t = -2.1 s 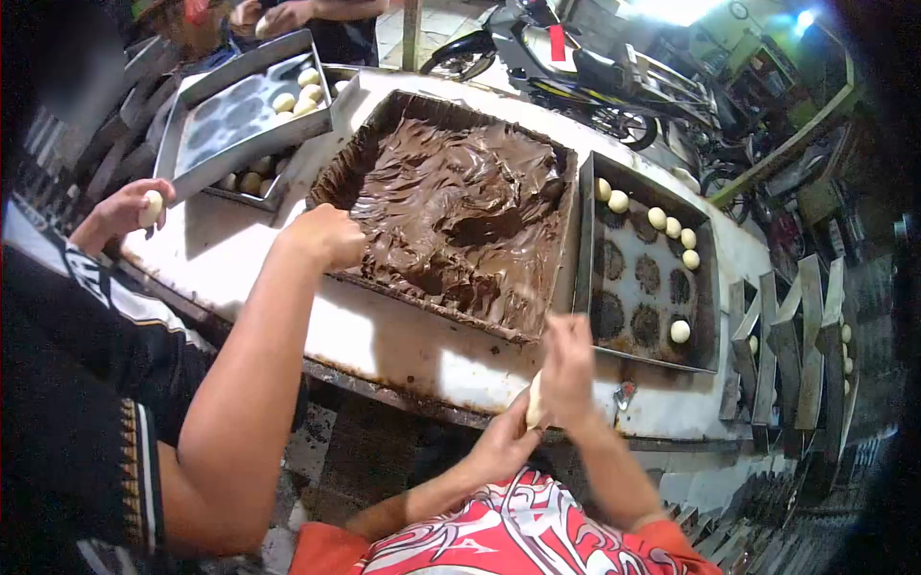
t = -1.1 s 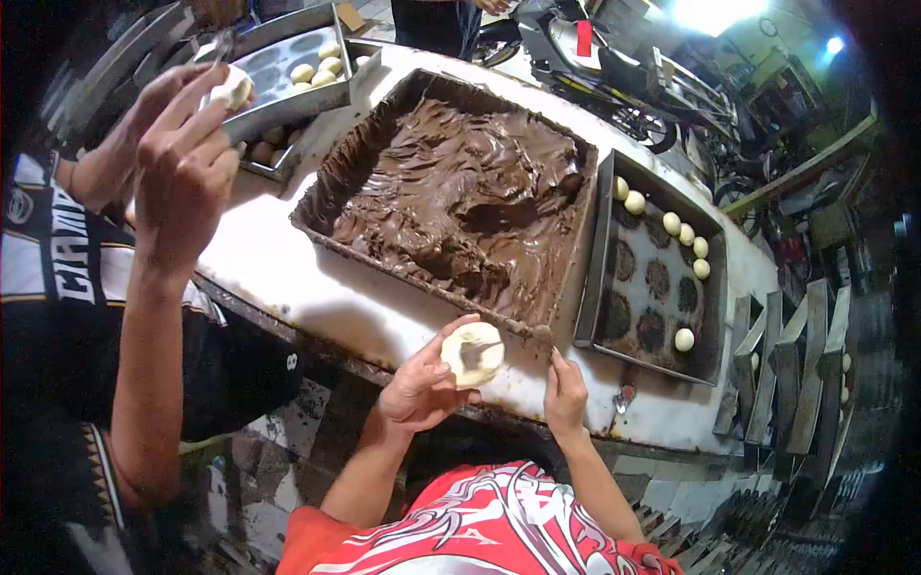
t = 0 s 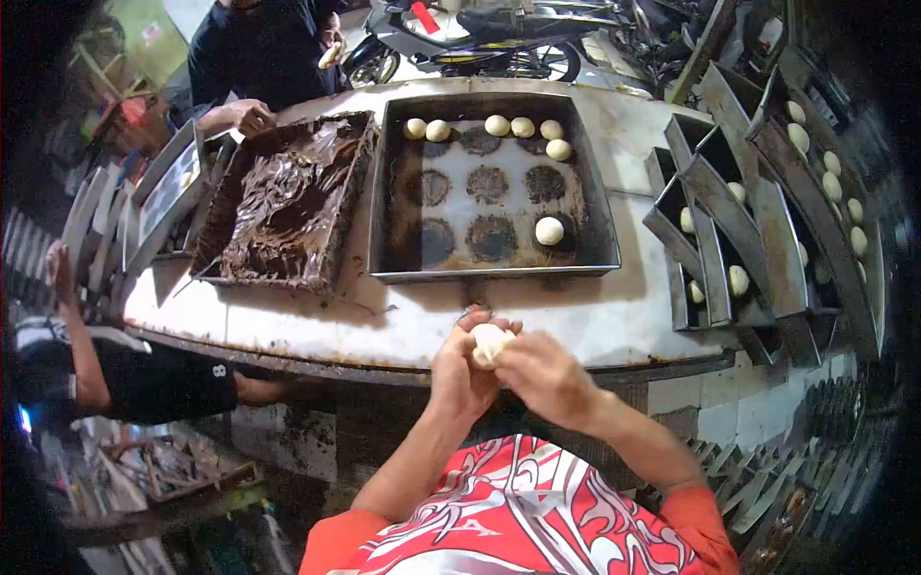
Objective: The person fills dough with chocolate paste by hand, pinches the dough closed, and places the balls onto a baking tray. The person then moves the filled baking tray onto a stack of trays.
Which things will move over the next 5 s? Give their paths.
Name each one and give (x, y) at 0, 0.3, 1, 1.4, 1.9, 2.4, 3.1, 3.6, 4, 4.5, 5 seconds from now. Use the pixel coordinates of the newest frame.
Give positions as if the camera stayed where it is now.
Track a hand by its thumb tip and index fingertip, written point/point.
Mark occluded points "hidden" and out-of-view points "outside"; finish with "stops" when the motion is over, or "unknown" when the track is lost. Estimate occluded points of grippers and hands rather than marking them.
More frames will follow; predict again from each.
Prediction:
pale dough ball: (489, 345) (505, 338) (567, 343) (540, 296) (496, 227) (494, 241) stops
pale dough ball: (437, 131) (437, 131) (437, 131) (438, 129) (442, 99) (413, 387) (292, 335) (246, 286) (293, 322) (549, 362) (597, 315)
metal spoon: (350, 300) (350, 300) (350, 300) (350, 300) (350, 300) (350, 300) (298, 266) (265, 283) (360, 300) stops
left hand: (477, 329)/(486, 307) (507, 328)/(519, 320) (569, 316)/(555, 268) (439, 139)/(436, 122) (415, 100)/(423, 80) (401, 398)/(401, 360) (263, 344)/(284, 315) (210, 286)/(231, 265) (259, 314)/(284, 286) (560, 362)/(566, 335) (594, 290)/(609, 257)
right hand: (510, 365)/(508, 354) (521, 341)/(521, 330) (567, 344)/(567, 328) (593, 318)/(593, 314) (488, 230)/(491, 211) (370, 326)/(373, 303) (299, 260)/(300, 253) (260, 284)/(262, 276) (343, 295)/(343, 276) (570, 372)/(573, 361) (605, 309)/(608, 298)

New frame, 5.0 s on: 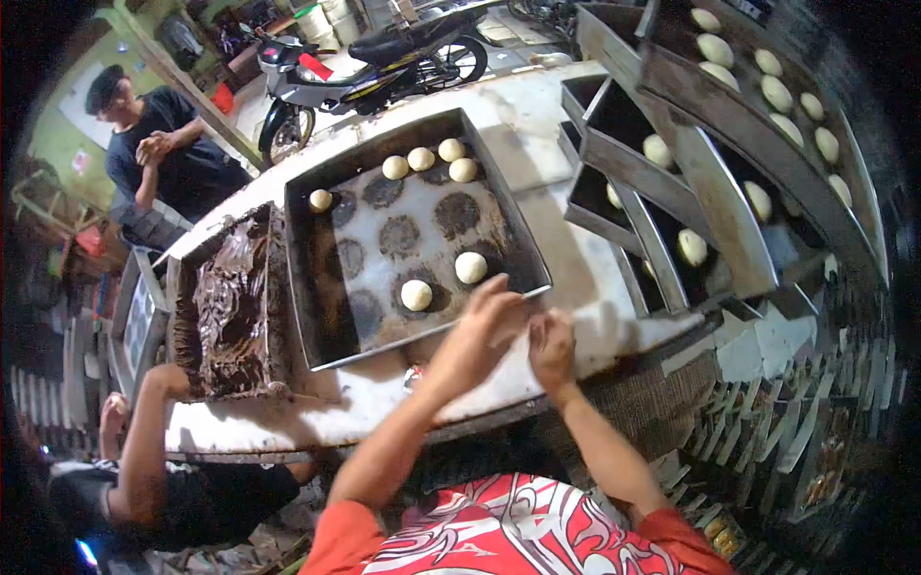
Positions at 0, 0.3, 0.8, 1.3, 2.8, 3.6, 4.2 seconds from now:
pale dough ball: (543, 333) (590, 317) (503, 377) (345, 315) stops
pale dough ball: (463, 170) (463, 170) (404, 178) (333, 489) (192, 406) (470, 403) (553, 332)
metal spoon: (315, 390) (315, 390) (315, 390) (315, 390) (284, 383) hidden hidden
left hand: (510, 330)/(516, 289) (409, 205)/(410, 183) (390, 176)/(402, 164) (323, 490)/(316, 474) (170, 422)/(177, 393) (461, 415)/(465, 381) (495, 305)/(492, 274)
right hand: (546, 330)/(546, 317) (574, 311)/(578, 309) (492, 365)/(488, 349) (298, 354)/(286, 340) (296, 399)/(278, 386) (482, 424)/(475, 401) (553, 327)/(551, 315)

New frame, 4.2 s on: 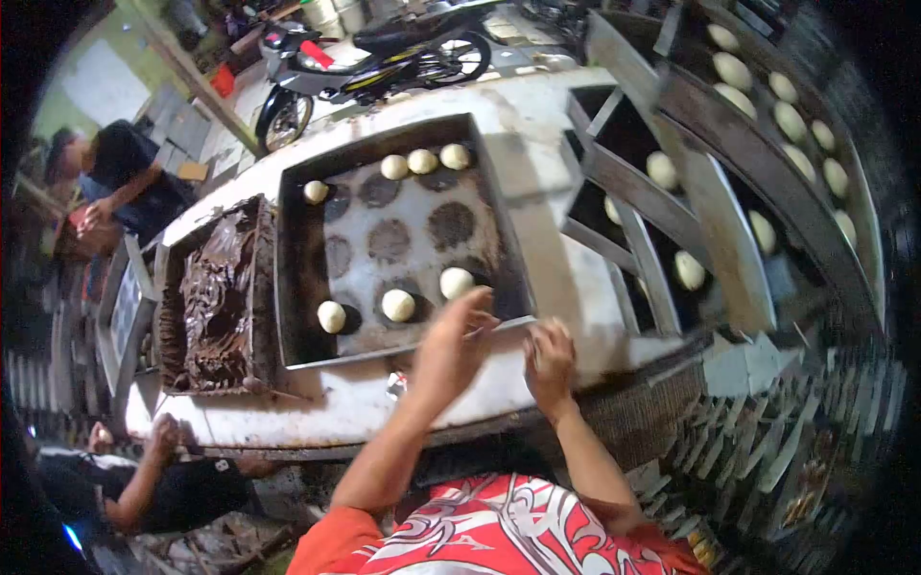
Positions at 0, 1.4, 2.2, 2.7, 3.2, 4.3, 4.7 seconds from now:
pale dough ball: (541, 345) (327, 256) stops
pale dough ball: (315, 191) (339, 467) (246, 446) (215, 413) (320, 460) (585, 361) (536, 405)
metal spoon: hidden (256, 421) (242, 379) (266, 405) (312, 396) stops
left hand: (484, 320)/(483, 288) (329, 474)/(314, 448) (243, 461)/(253, 429) (184, 420)/(198, 398) (295, 463)/(310, 424) (401, 204)/(394, 183) (389, 162)/(386, 147)
right hand: (542, 341)/(540, 329) (282, 441)/(277, 430) (239, 378)/(234, 371) (250, 407)/(228, 396) (292, 443)/(286, 429) (563, 353)/(571, 347) (522, 391)/(523, 379)

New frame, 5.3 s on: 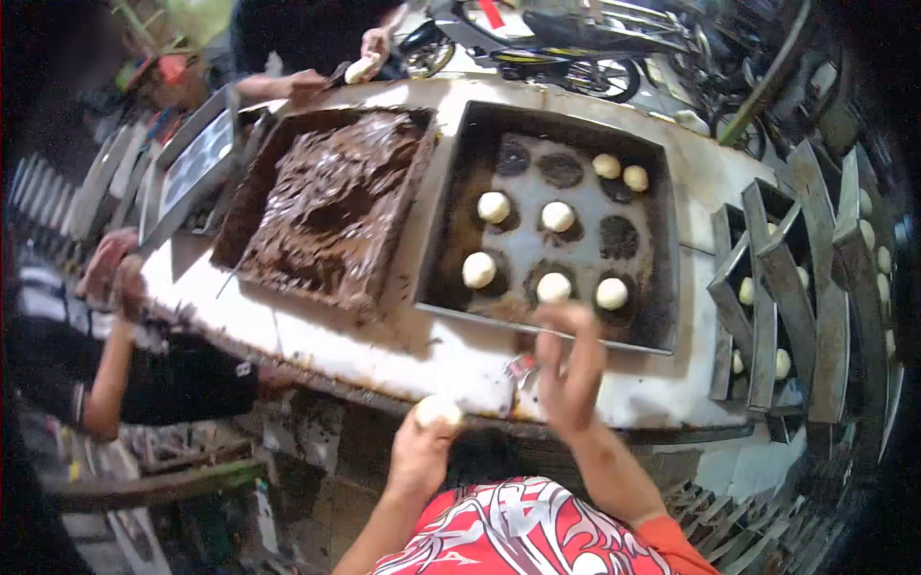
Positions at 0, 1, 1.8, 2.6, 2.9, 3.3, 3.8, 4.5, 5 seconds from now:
pale dough ball: (439, 415) (321, 365) (296, 335) (671, 395) (654, 380) (658, 324) (656, 243) (613, 235) (613, 235)
pale dough ball: (607, 165) (607, 165) (607, 165) (607, 165) (607, 165) (609, 165) (509, 114) (420, 476) (325, 363)
metal spoon: (403, 342) hidden (404, 324) hidden hidden hidden hidden (393, 346) (313, 285)
left hand: (437, 407)/(444, 393) (285, 372)/(314, 340) (259, 331)/(286, 299) (681, 408)/(686, 370) (695, 385)/(719, 354) (611, 175)/(620, 155) (482, 94)/(503, 81) (412, 492)/(427, 436) (328, 391)/(343, 348)
right hand: (532, 318)/(544, 295) (346, 276)/(343, 261) (399, 332)/(387, 310) (691, 417)/(699, 407) (668, 362)/(676, 351) (671, 360)/(673, 361) (647, 233)/(654, 216) (422, 360)/(431, 337) (324, 299)/(322, 290)

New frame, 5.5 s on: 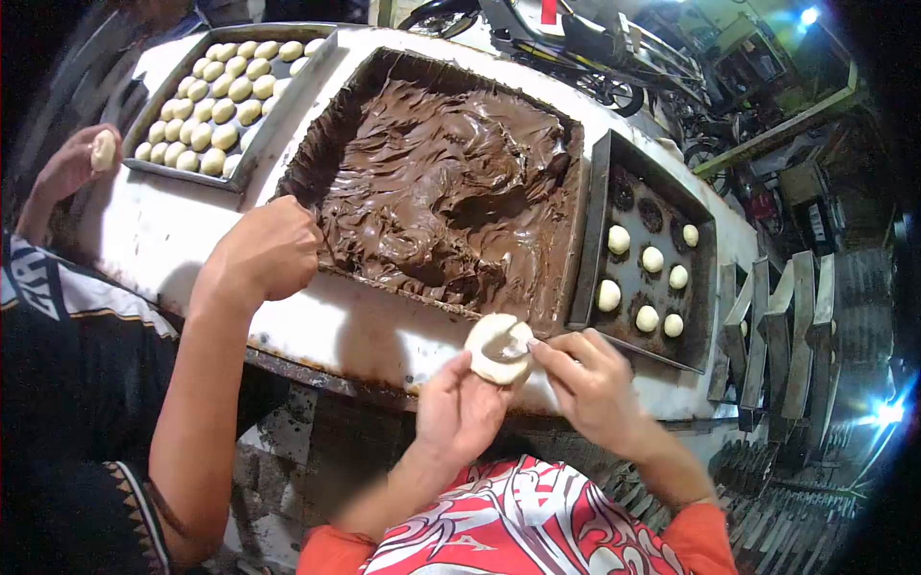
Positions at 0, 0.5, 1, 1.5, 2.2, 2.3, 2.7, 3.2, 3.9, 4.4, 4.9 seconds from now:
pale dough ball: (499, 348) (524, 403) (693, 436) (679, 387) (691, 394) (700, 374) (719, 319) (653, 216) stops
pale dough ball: (691, 234) (691, 234) (691, 234) (691, 234) (730, 231) (769, 204) (691, 304) (532, 497) (559, 413) (489, 349) (533, 420)
metal spoon: (515, 344) (557, 356) (557, 356) (557, 356) (557, 356) (557, 356) (557, 356) (557, 356) (526, 318) (500, 348) (555, 352)
left hand: (463, 351)/(490, 329) (534, 418)/(523, 369) (714, 440)/(712, 422) (730, 395)/(744, 375) (740, 230)/(735, 228) (771, 201)/(772, 196) (702, 308)/(679, 259) (544, 494)/(525, 479) (565, 438)/(548, 388) (457, 349)/(485, 327) (533, 427)/(522, 385)
right hand: (560, 361)/(546, 340) (582, 373)/(585, 356) (714, 444)/(718, 437) (695, 387)/(700, 382) (695, 376)/(699, 376) (691, 383)/(690, 379) (731, 323)/(727, 296) (653, 403)/(650, 393) (556, 337)/(550, 316) (553, 364)/(528, 341) (582, 379)/(590, 358)

